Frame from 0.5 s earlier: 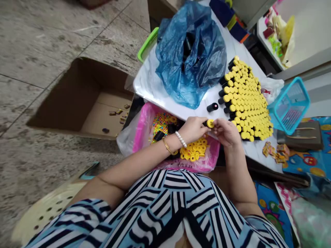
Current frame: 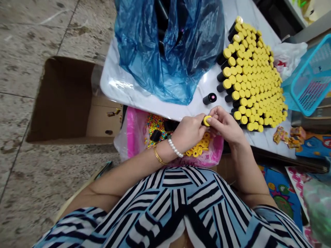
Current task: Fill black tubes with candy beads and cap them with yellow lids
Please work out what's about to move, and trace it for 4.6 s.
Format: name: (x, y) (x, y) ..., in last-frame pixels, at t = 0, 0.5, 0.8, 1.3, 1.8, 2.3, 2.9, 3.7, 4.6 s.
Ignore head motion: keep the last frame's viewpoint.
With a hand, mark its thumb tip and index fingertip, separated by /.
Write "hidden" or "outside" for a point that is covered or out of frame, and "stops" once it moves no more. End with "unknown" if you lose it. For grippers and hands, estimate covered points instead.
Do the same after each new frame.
yellow lid: (207, 121) (206, 121) (226, 102) stops
black candy tube: (203, 122) (202, 124) (220, 105) stops
bunch of yellow-capped black tubes: (249, 120) (249, 120) (249, 120) (250, 119) (256, 123) (256, 123) (255, 124) (258, 123) (259, 123)
left hand: (203, 126)/(206, 125) (200, 126)/(206, 118) (208, 127)/(209, 114) (229, 124)/(231, 110) (245, 128)/(244, 123) (245, 134)/(246, 114) (252, 133)/(247, 125) (211, 115)/(211, 101) (187, 133)/(188, 127)
right hand: (206, 119)/(209, 118) (204, 123)/(207, 117) (218, 108)/(225, 98) (239, 127)/(270, 125) (248, 128)/(265, 123) (269, 126)/(285, 127) (284, 126)/(281, 124) (243, 128)/(283, 128) (250, 132)/(271, 129)

